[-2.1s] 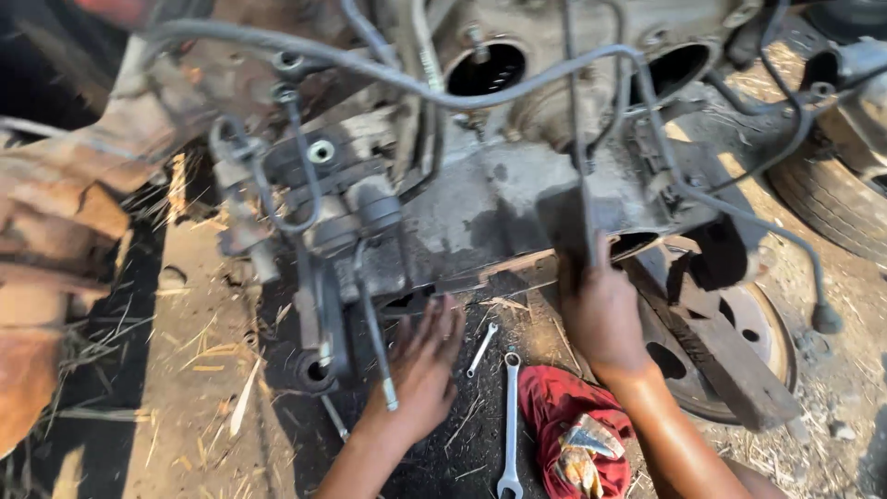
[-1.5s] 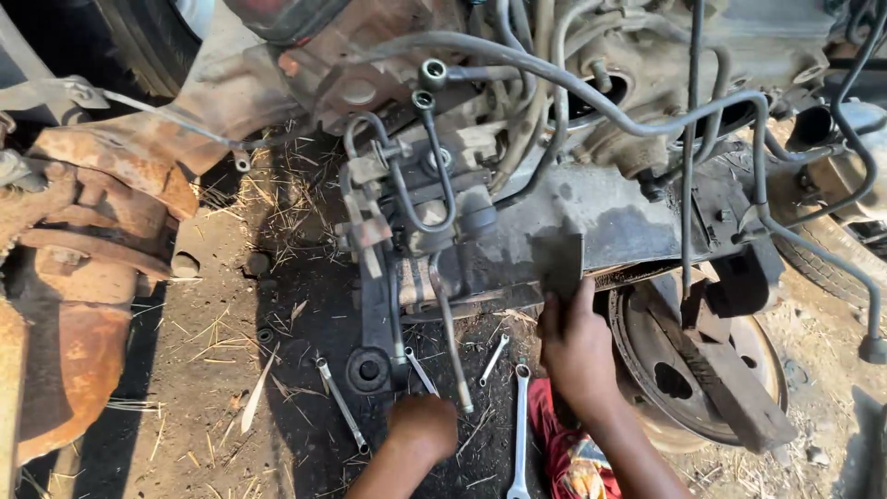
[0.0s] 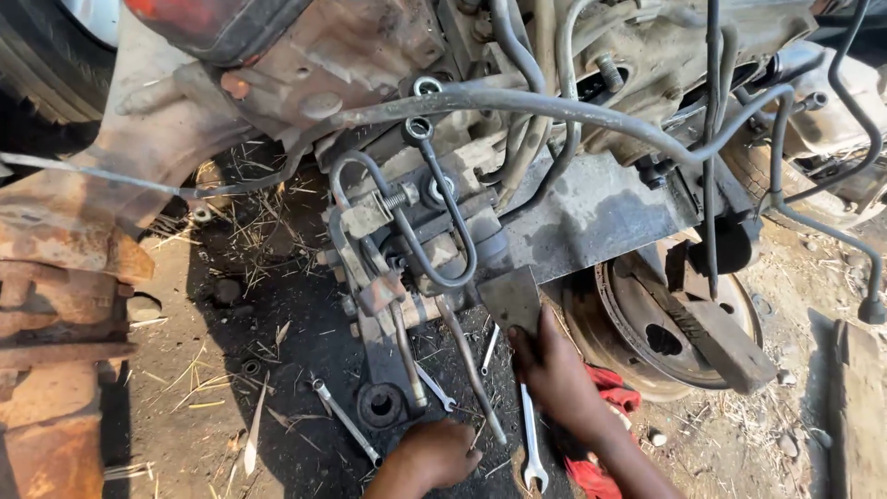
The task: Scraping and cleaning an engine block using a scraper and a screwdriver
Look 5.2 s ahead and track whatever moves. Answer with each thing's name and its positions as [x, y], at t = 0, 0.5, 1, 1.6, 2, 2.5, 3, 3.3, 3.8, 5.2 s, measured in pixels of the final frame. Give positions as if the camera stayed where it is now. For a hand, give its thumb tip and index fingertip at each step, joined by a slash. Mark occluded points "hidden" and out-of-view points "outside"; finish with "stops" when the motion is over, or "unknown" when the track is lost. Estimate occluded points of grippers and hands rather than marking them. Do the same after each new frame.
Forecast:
wide-blade metal scraper with gray handle: [520, 322] [511, 311] [457, 382] [429, 434] [318, 463] [311, 453] [300, 465] [309, 442] [298, 446] [318, 422]
left hand: [471, 457]/[454, 461] [470, 455]/[461, 452] [480, 442]/[467, 430] [439, 474]/[432, 466] [343, 478]/[288, 464] [325, 478]/[273, 450] outside/[262, 468] outside/[271, 439] outside/[265, 444] [321, 440]/[307, 443]
right hand: [515, 342]/[533, 309] [503, 328]/[516, 320] [472, 375]/[472, 374] [485, 371]/[487, 367] [484, 362]/[478, 346] [486, 354]/[477, 344] [485, 352]/[474, 345] [483, 349]/[471, 341] [485, 337]/[478, 332] [488, 339]/[476, 327]

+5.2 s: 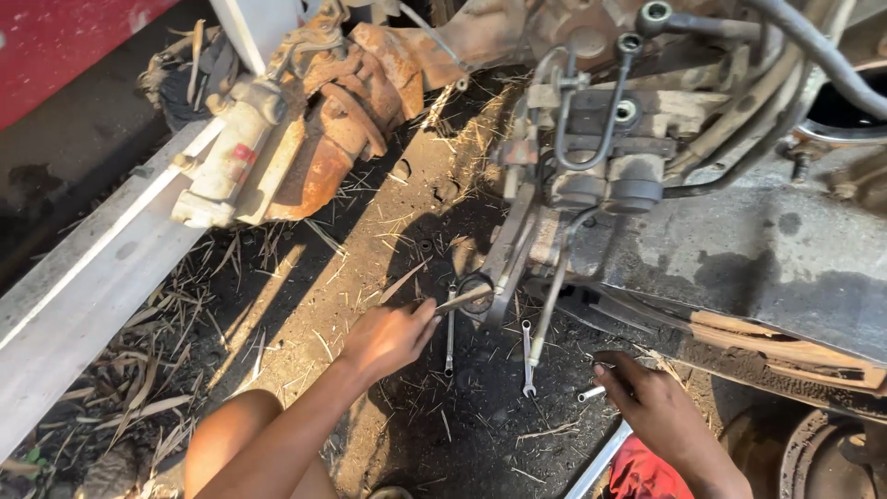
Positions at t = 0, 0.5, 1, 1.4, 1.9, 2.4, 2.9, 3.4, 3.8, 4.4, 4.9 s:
wide-blade metal scraper with gray handle: [437, 309] [403, 287] [409, 284] [407, 292] [401, 298] [401, 290] [408, 307] [431, 334] [446, 340] [414, 304] [426, 274]
left hand: [428, 321]/[421, 314] [401, 295]/[387, 297] [380, 299]/[400, 277] [392, 297]/[397, 290] [376, 325]/[382, 322] [402, 306]/[393, 315] [413, 323]/[410, 325] [443, 336]/[448, 343] [459, 339]/[459, 339] [399, 316]/[406, 302] [419, 296]/[417, 289]
right hand: [599, 374]/[597, 362] [606, 374]/[601, 358] [609, 372]/[611, 361] [610, 371]/[611, 359] [612, 372]/[609, 363] [618, 370]/[616, 361] [620, 379]/[625, 362] [624, 378]/[630, 359] [613, 391]/[621, 369] [618, 399]/[620, 376] [613, 406]/[617, 390]

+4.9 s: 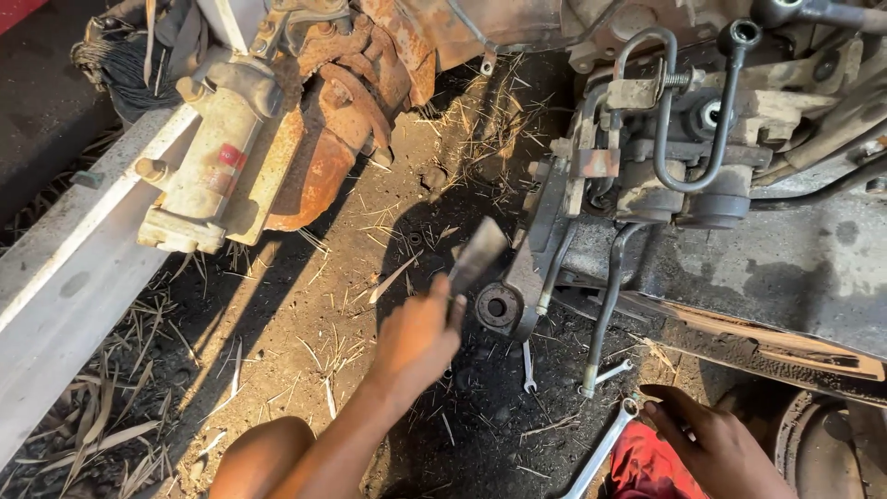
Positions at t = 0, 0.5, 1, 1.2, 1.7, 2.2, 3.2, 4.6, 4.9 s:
wide-blade metal scraper with gray handle: [457, 284] [470, 287] [509, 264] [512, 263] [475, 306] [538, 412] [567, 434] [575, 417] [610, 426]
left hand: [452, 311]/[445, 299] [468, 306]/[456, 283] [507, 263]/[487, 290] [521, 267]/[494, 278] [484, 308]/[471, 330] [566, 427]/[577, 433] [594, 428]/[588, 321] [582, 408]/[589, 335] [585, 401]/[578, 297]
right hand: [654, 417]/[653, 397] [664, 426]/[661, 405] [659, 425]/[648, 432] [658, 435]/[645, 422] [644, 422]/[637, 417] outside/[528, 437] [576, 486]/[573, 422] [586, 452]/[577, 413] [623, 460]/[610, 422]

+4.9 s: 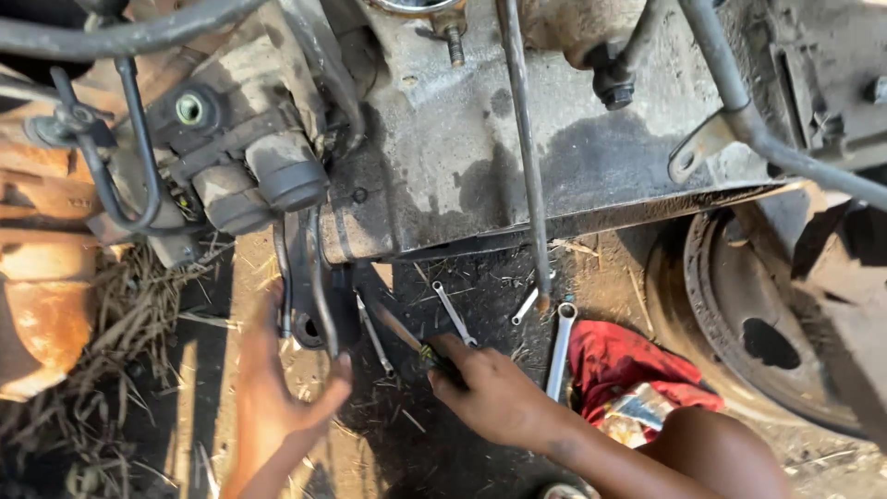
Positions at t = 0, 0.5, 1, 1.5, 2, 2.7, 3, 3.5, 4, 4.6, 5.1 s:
wide-blade metal scraper with gray handle: [424, 353] [480, 324] [467, 303] [449, 271] [440, 290] [446, 298] [434, 284] [438, 281] [429, 270] [435, 281] [440, 269]
left hand: [344, 364]/[271, 290] [302, 267]/[289, 270] [321, 223]/[299, 218] [287, 255]/[269, 268] [296, 256]/[282, 260] [314, 249]/[293, 251] [314, 248]/[296, 252] [318, 246]/[295, 245] [310, 244]/[295, 244] [310, 243]/[294, 241] [302, 245]/[286, 238]
right hand: [439, 379]/[433, 347] [476, 346]/[471, 303] [449, 239]/[449, 220] [437, 283]/[460, 272] [432, 296]/[452, 287] [445, 302]/[450, 276] [432, 296]/[445, 267] [455, 300]/[443, 265] [449, 284]/[433, 251] [438, 278]/[410, 247] [411, 260]/[396, 244]

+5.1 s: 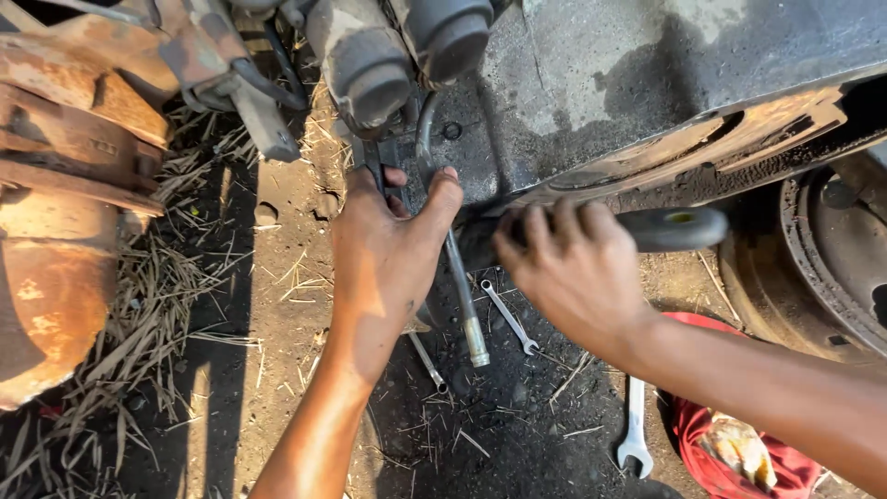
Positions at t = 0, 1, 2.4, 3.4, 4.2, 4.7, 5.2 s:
wide-blade metal scraper with gray handle: [582, 233] [539, 262] [519, 328] [466, 287] [475, 288] [476, 285] [469, 297]
left hand: [450, 182]/[409, 188] [451, 169]/[413, 190] [522, 399]/[477, 349] [467, 364]/[480, 322] [477, 341]/[469, 351] [481, 348]/[467, 359] [469, 365]/[461, 370]
right hand: [539, 228]/[524, 207] [543, 281]/[542, 252] [517, 329]/[493, 294] [473, 287]/[472, 307] [479, 278]/[472, 280] [479, 275]/[492, 310] [478, 285]/[491, 318]

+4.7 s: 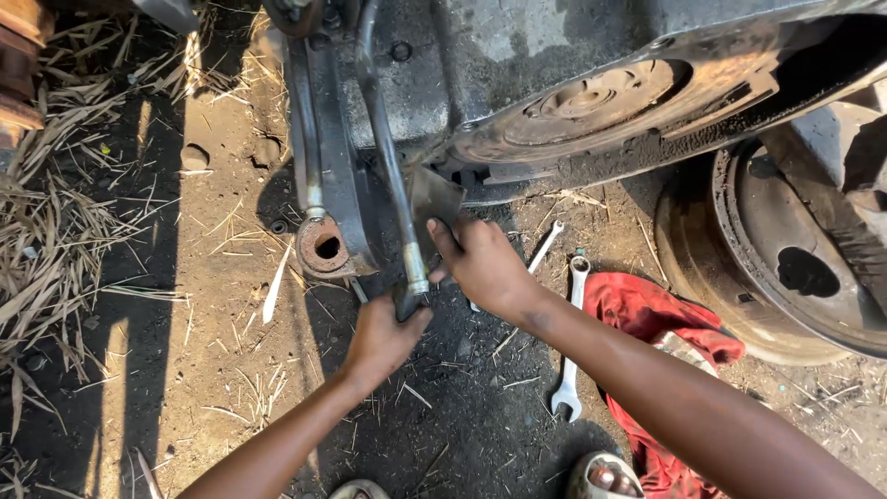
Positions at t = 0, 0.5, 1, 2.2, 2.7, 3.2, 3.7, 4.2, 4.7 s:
wide-blade metal scraper with gray handle: [427, 247] [419, 257] [421, 255] [417, 272] [423, 269] [425, 265] [407, 264] [424, 267] [426, 266]
left hand: [429, 314]/[415, 325] [416, 328]/[407, 334] [426, 322]/[417, 327] [423, 362]/[415, 352] [426, 360]/[421, 346] [425, 343]/[421, 336] [424, 344]/[421, 319] [428, 349]/[422, 342] [425, 351]/[419, 351]
right hand: [429, 231]/[441, 270] [428, 243]/[440, 278] [425, 241]/[434, 281] [428, 257]/[419, 273] [432, 254]/[430, 268] [431, 249]/[437, 274] [411, 254]/[413, 275] [430, 248]/[433, 269] [434, 240]/[440, 269]

